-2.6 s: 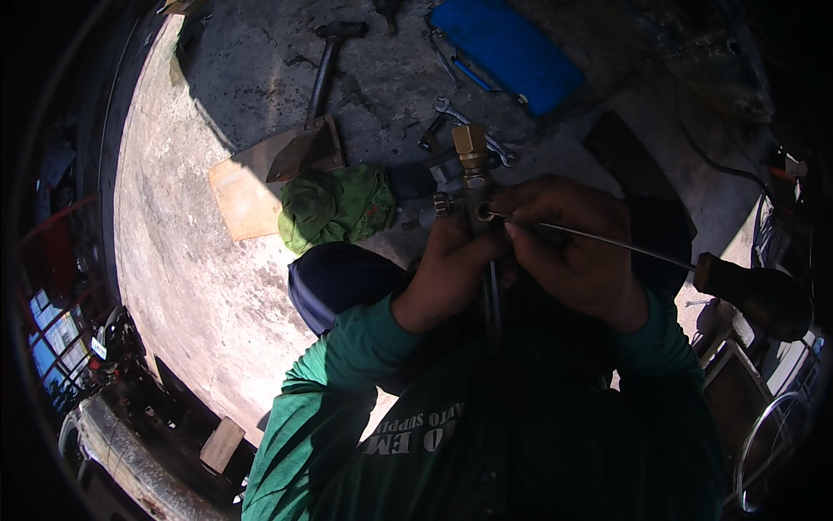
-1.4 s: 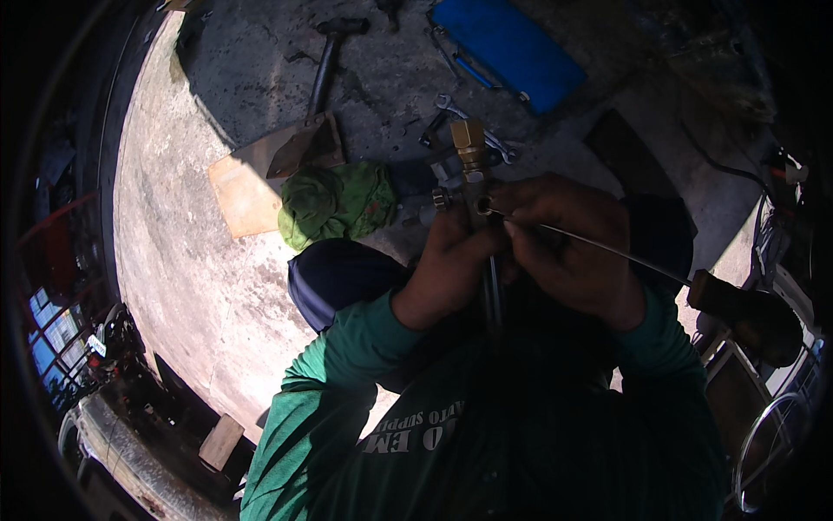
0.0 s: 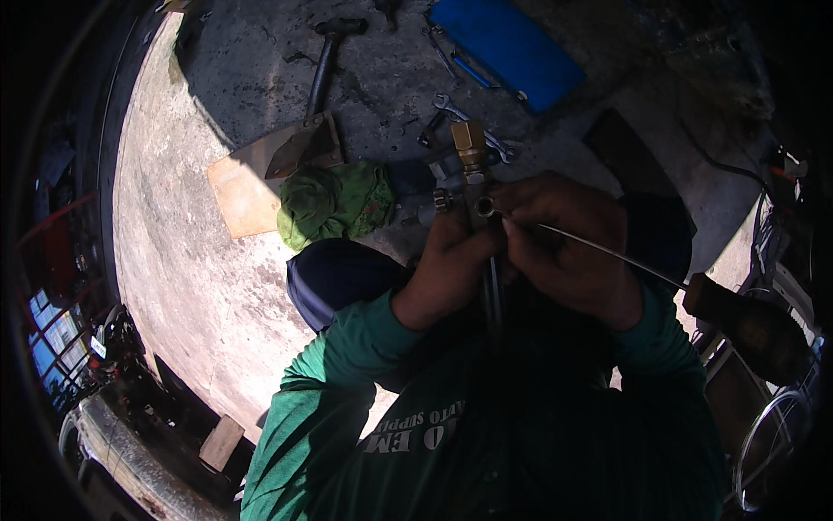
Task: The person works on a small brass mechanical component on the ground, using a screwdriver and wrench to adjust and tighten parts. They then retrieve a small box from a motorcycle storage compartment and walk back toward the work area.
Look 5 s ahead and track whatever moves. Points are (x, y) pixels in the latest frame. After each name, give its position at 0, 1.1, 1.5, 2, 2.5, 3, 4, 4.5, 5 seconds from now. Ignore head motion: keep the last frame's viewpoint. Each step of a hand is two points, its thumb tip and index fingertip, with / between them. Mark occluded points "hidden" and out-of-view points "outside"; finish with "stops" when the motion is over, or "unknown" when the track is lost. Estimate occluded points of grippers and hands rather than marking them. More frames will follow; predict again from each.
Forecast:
metal torch valve with brass fitting: (479, 204) (477, 203) (479, 204) (482, 204) (473, 196) (462, 195) (472, 198) stops
long screwdriver with black and yellow handle: (653, 272) (656, 264) (661, 260) (656, 268) (646, 281) (636, 271) (646, 264) stops
left hand: (500, 229)/(513, 212) (501, 227)/(514, 213) (502, 229)/(516, 212) (503, 227)/(516, 216) (499, 215)/(504, 194) (489, 215)/(497, 189) (498, 218)/(508, 199) stops
right hand: (510, 223)/(517, 218) (513, 221)/(517, 216) (515, 222)/(519, 215) (512, 219)/(519, 212) (505, 222)/(512, 206) (496, 214)/(504, 204) (506, 214)/(506, 205) (504, 217)/(508, 210) (504, 217)/(511, 209)

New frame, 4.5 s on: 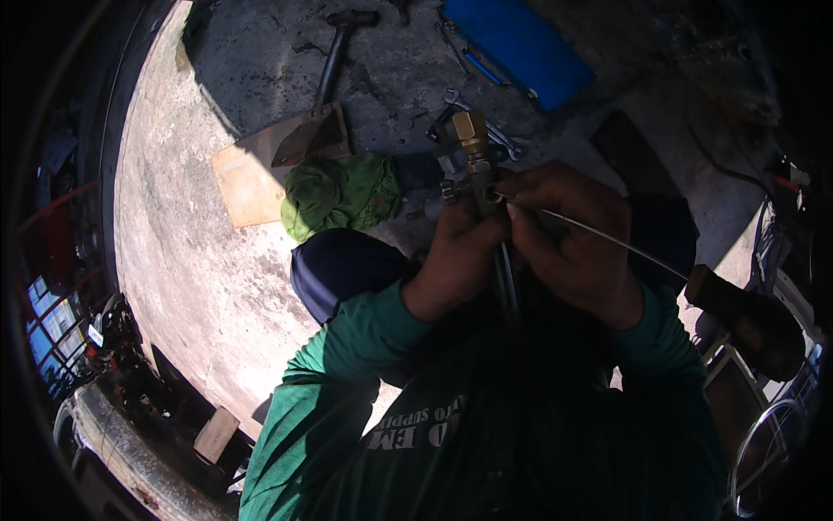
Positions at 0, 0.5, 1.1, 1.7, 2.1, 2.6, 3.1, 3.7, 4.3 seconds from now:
long screwdriver with black and yellow handle: (657, 262) (658, 264) (659, 273) (663, 280) (658, 283) (663, 275) (674, 267) (676, 272) (667, 290)
left hand: (511, 212)/(521, 193) (511, 213)/(520, 192) (512, 212)/(524, 197) (515, 218)/(524, 204) (515, 218)/(525, 203) (516, 218)/(525, 202) (520, 217)/(528, 209) (522, 225)/(527, 208) (521, 227)/(525, 202)
right hand: (518, 209)/(522, 203) (518, 209)/(525, 202) (519, 207)/(527, 200) (523, 216)/(531, 208) (523, 214)/(533, 204) (526, 213)/(532, 205) (530, 210)/(536, 204) (530, 217)/(541, 208) (528, 227)/(542, 217)

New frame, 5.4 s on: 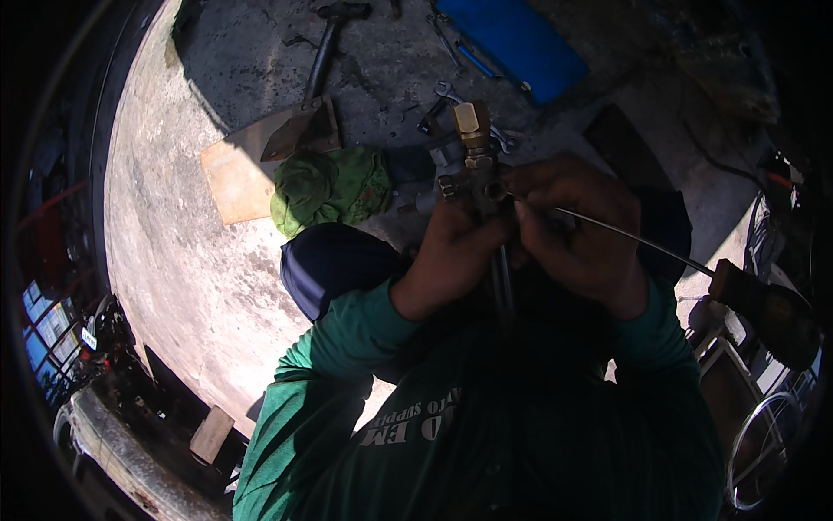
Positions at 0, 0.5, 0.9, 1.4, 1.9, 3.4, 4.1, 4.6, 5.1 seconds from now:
long screwdriver with black and yellow handle: (673, 255) (670, 269) (671, 256) (678, 216) (665, 279) (674, 255) (672, 260) (681, 230) (674, 234)
right hand: (519, 210)/(533, 199) (521, 207)/(530, 202) (524, 205)/(530, 200) (548, 201)/(555, 188) (521, 213)/(531, 200) (525, 205)/(535, 194) stops

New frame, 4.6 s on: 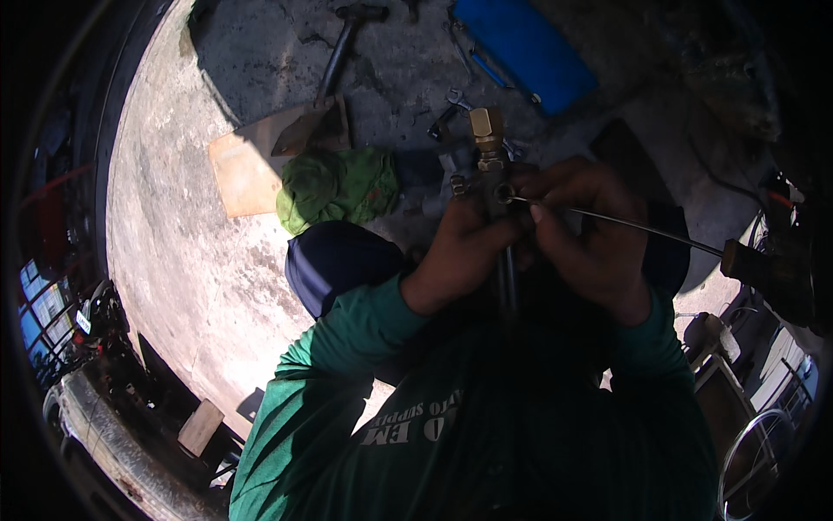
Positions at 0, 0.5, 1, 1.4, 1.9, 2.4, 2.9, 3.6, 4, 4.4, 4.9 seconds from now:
metal torch valve with brass fitting: (497, 191) (497, 194) (495, 197) (497, 198) (502, 195) (506, 210) (493, 203) (504, 205) (499, 200) stops
long screwdriver with black and yellow handle: (682, 240) (674, 243) (686, 240) (688, 231) (682, 261) (702, 252) (697, 266) (692, 264) (674, 312) (672, 304) (676, 275)
left hand: (526, 218)/(533, 189) (523, 223)/(530, 197) (521, 223)/(525, 171) (521, 223)/(522, 166) (526, 218)/(525, 165) (524, 237)/(525, 165) (523, 228)/(522, 160) (524, 234)/(526, 167) (517, 231)/(521, 167) (518, 228)/(520, 167) (525, 224)/(524, 174)
right hand: (538, 210)/(549, 199) (536, 212)/(545, 203) (546, 216)/(559, 203) (538, 214)/(549, 202) (539, 208)/(546, 202) (543, 230)/(559, 220) (573, 234)/(592, 217) (542, 228)/(553, 215) (538, 226)/(548, 214) (534, 233)/(545, 217) (537, 221)/(544, 208)

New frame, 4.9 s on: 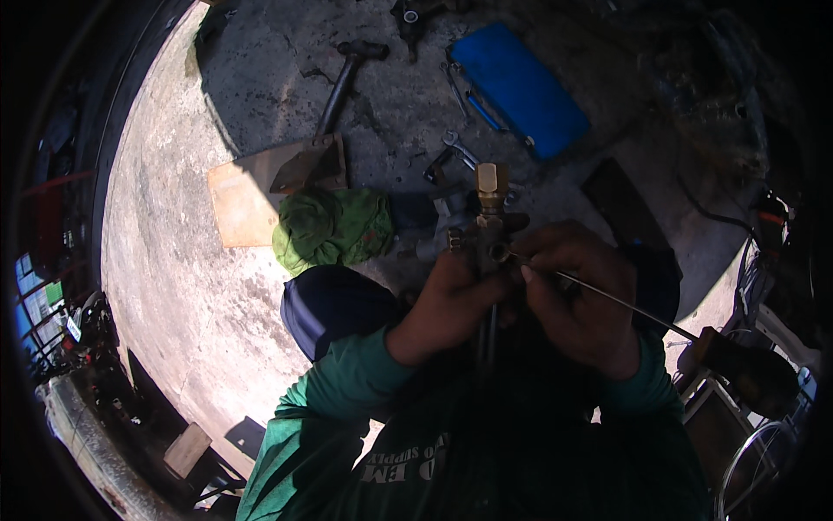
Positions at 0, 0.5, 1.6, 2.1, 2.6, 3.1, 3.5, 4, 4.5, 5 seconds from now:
long screwdriver with black and yellow handle: (661, 320) (651, 345) (656, 304) (656, 287) (657, 281) (654, 292) (653, 288) (655, 286) (653, 291) (653, 297)
left hand: (517, 274)/(517, 224) (511, 277)/(516, 226) (508, 266)/(515, 256) (504, 266)/(515, 230) (505, 265)/(516, 245) (506, 260)/(517, 228) (505, 264)/(514, 249) (505, 266)/(514, 250) (505, 262)/(516, 241) (507, 261)/(517, 249)
right hand: (528, 274)/(535, 262) (527, 279)/(533, 266) (524, 263)/(526, 256) (524, 256)/(526, 248) stops

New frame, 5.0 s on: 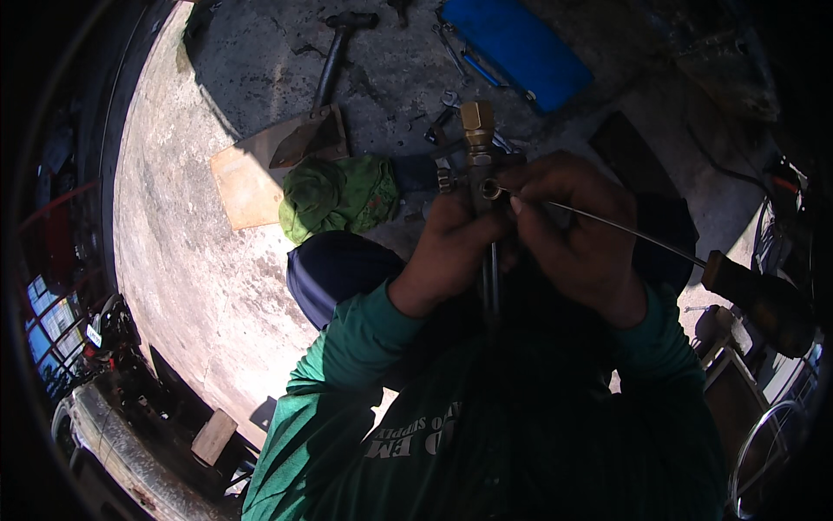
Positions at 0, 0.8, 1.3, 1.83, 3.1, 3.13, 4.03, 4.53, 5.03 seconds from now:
long screwdriver with black and yellow handle: (666, 247) (663, 253) (667, 245) (666, 229) (672, 230) (673, 235) (673, 247) (665, 262) (676, 266)
left hand: (508, 213)/(519, 201) (508, 214)/(518, 192) (508, 215)/(518, 188) (509, 212)/(518, 177) (507, 217)/(518, 199) (507, 218)/(519, 200) (506, 214)/(512, 165) (506, 209)/(510, 160) (511, 208)/(512, 157)

